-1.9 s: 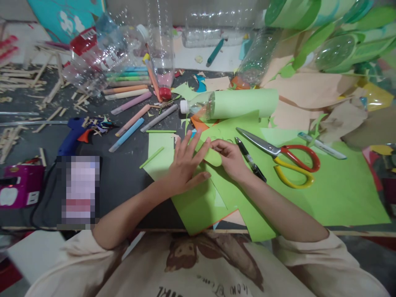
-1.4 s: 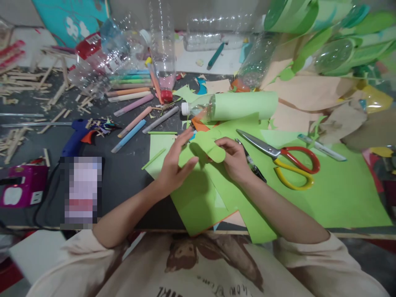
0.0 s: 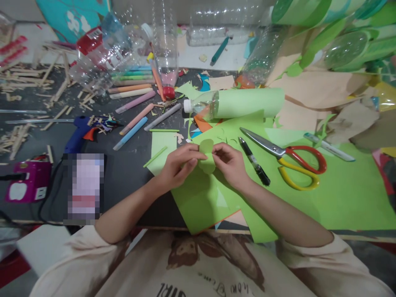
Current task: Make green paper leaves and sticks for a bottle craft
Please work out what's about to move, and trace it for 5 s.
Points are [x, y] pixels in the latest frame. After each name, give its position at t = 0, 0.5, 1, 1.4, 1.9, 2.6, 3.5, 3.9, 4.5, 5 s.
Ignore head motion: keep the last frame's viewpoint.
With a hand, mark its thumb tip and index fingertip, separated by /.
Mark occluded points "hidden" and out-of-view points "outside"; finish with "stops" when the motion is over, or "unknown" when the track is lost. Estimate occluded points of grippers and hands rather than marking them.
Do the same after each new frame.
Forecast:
left hand: [198, 160]/[207, 161] [205, 155]/[201, 155] [203, 152]/[200, 157] [203, 155]/[199, 147] [204, 155]/[195, 162] [206, 158]/[208, 147] [204, 158]/[208, 154] [206, 158]/[208, 155] [205, 157]/[203, 152] [202, 153]/[201, 156]

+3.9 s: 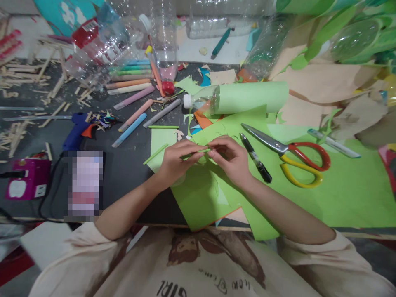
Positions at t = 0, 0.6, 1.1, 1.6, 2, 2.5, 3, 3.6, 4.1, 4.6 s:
left hand: [206, 154]/[208, 152] [205, 153]/[203, 149] [202, 150]/[202, 153] [202, 152]/[200, 155] [203, 153]/[202, 158] [199, 152]/[199, 157] [198, 143]/[193, 148] [200, 150]/[199, 153] [203, 153]/[204, 155] [195, 153]/[195, 155]
right hand: [205, 152]/[208, 149] [207, 149]/[208, 153] [204, 152]/[206, 152] [205, 151]/[205, 155] [204, 152]/[206, 157] [207, 150]/[208, 156] [210, 143]/[211, 150] [204, 149]/[204, 151] [206, 155]/[206, 160] [205, 158]/[203, 150]

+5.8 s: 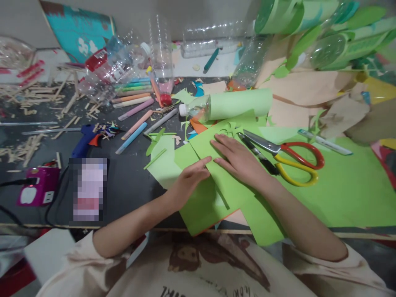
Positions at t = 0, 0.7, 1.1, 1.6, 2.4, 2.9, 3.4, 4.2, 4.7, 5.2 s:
green paper sheet: [228, 163] [213, 168] [210, 177] [211, 180] [209, 184] [207, 185] [207, 189] [207, 189] [207, 185] [207, 185]
right hand: [214, 159]/[208, 142] [244, 133]/[239, 122] [232, 145]/[227, 134] [228, 159]/[224, 138] [235, 153]/[226, 154] [235, 154]/[225, 160] [235, 164]/[231, 171] [213, 184]/[207, 162] [209, 183]/[206, 155] [210, 183]/[205, 161]

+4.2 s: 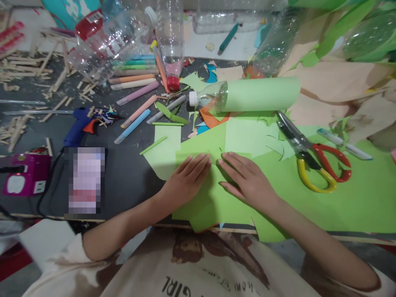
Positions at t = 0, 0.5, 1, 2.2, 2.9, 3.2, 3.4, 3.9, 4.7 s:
green paper sheet: [213, 186] [213, 182] [212, 182] [212, 182] [212, 182] [211, 182] [212, 182] [212, 181] [218, 177]
left hand: [197, 176]/[210, 163] [207, 178]/[209, 157] [205, 178]/[208, 160] [204, 176]/[209, 161] [204, 175]/[209, 161] [206, 175]/[208, 161] [205, 175]/[209, 160] [187, 175]/[187, 158] [194, 161]/[195, 147]
right hand: [220, 181]/[216, 158] [216, 180]/[215, 150] [216, 179]/[212, 156] [218, 181]/[210, 164] [214, 168]/[208, 163] [214, 167]/[209, 163] [214, 165]/[210, 164] [243, 163]/[241, 169] [241, 150]/[232, 153]

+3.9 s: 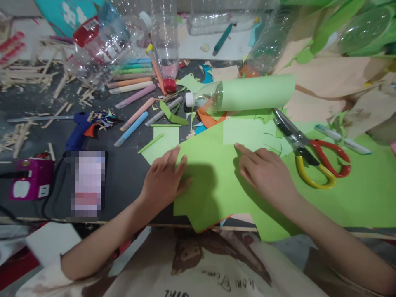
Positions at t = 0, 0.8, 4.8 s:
green paper sheet: [212, 180] [217, 176] [190, 111]
left hand: [186, 175]/[186, 158] [193, 161]/[193, 147] [204, 157]/[189, 159]
right hand: [242, 161]/[240, 167] [239, 149]/[230, 151] unknown

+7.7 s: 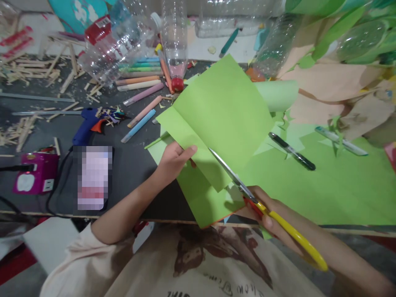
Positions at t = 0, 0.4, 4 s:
green paper sheet: [215, 121] [216, 124] [235, 132]
red and yellow scissors: [247, 192] [243, 190] [239, 189]
left hand: [201, 147]/[193, 163] [201, 149]/[196, 158] [210, 147]/[196, 161]
right hand: [256, 218]/[240, 204] [252, 208]/[236, 201] [245, 208]/[226, 193]

